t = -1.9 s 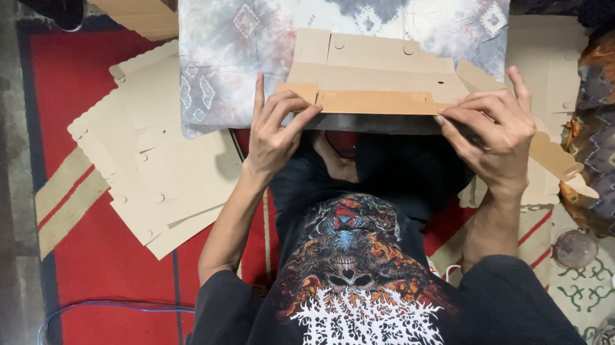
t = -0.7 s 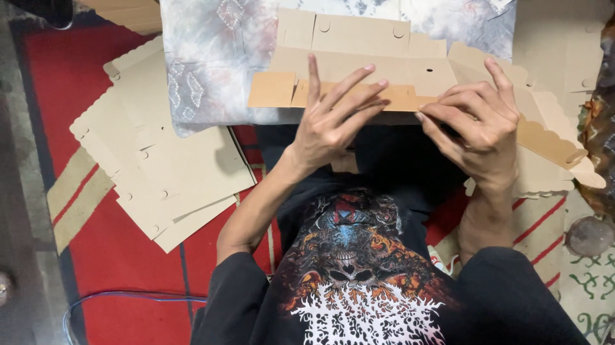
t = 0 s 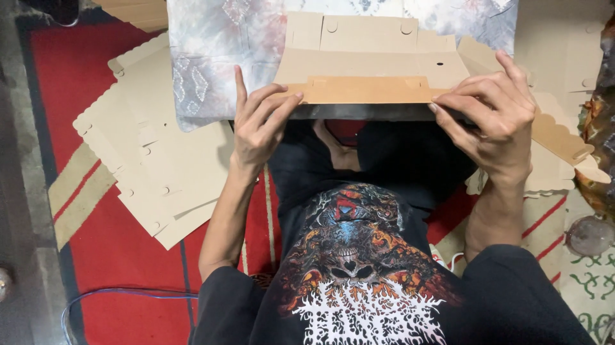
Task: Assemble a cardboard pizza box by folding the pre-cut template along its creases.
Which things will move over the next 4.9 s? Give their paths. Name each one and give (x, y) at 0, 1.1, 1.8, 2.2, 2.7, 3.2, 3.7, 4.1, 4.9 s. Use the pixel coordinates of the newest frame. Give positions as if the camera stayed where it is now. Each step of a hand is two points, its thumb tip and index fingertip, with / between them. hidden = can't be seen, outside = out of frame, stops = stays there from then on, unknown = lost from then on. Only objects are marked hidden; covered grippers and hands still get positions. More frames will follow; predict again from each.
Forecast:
cardboard pizza box template: (432, 67) (439, 65) (438, 66) (444, 59) (429, 61) (436, 58) (434, 60) (441, 63) (427, 48)
left hand: (284, 102)/(299, 93) (353, 107)/(357, 98) (288, 120)/(301, 114) (292, 125)/(279, 111) (375, 132)/(367, 88) (371, 125)/(366, 99) (368, 116)/(366, 104) (345, 122)/(337, 85) (353, 116)/(342, 73)
right hand: (430, 103)/(441, 100) (427, 111)/(435, 109) (434, 113)/(442, 113) (437, 105)/(447, 109) (403, 114)/(406, 110) (411, 100)/(404, 93) (395, 95)/(390, 90) (360, 135)/(376, 92) (474, 103)/(478, 95)

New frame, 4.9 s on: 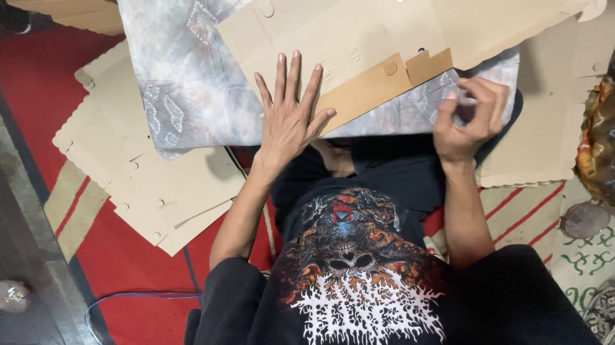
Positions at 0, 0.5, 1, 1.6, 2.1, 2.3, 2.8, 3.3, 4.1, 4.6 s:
cardboard pizza box template: (408, 34) (394, 38) (391, 52) (374, 53) (348, 59) (344, 62) (339, 65) (331, 52) (288, 81) (286, 68)
left hand: (336, 110)/(321, 66) (333, 128)/(315, 83) (319, 107)/(303, 64) (306, 115)/(311, 85) (313, 109)/(305, 81) (319, 103)/(300, 75) (306, 104)/(298, 86) (387, 101)/(382, 46) (342, 88)/(321, 49) (327, 66)/(281, 27)
right hand: (459, 91)/(462, 83) (424, 86)/(480, 50) (446, 71)/(479, 44) (433, 39)/(455, 20) (419, 55)/(422, 45) (398, 85)/(395, 71) (394, 88)/(399, 40) (405, 73)/(390, 41) (385, 74)/(370, 38) (387, 78)/(415, 29)

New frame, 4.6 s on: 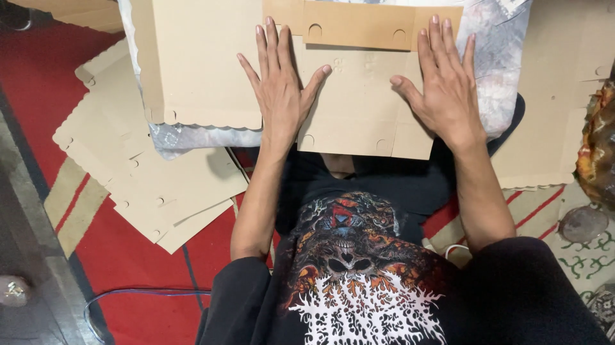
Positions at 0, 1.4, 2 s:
left hand: (330, 65)/(283, 25) (289, 120)/(290, 101) (311, 120)/(301, 102)
right hand: (392, 79)/(421, 29) (385, 127)/(380, 105) (359, 118)/(364, 96)

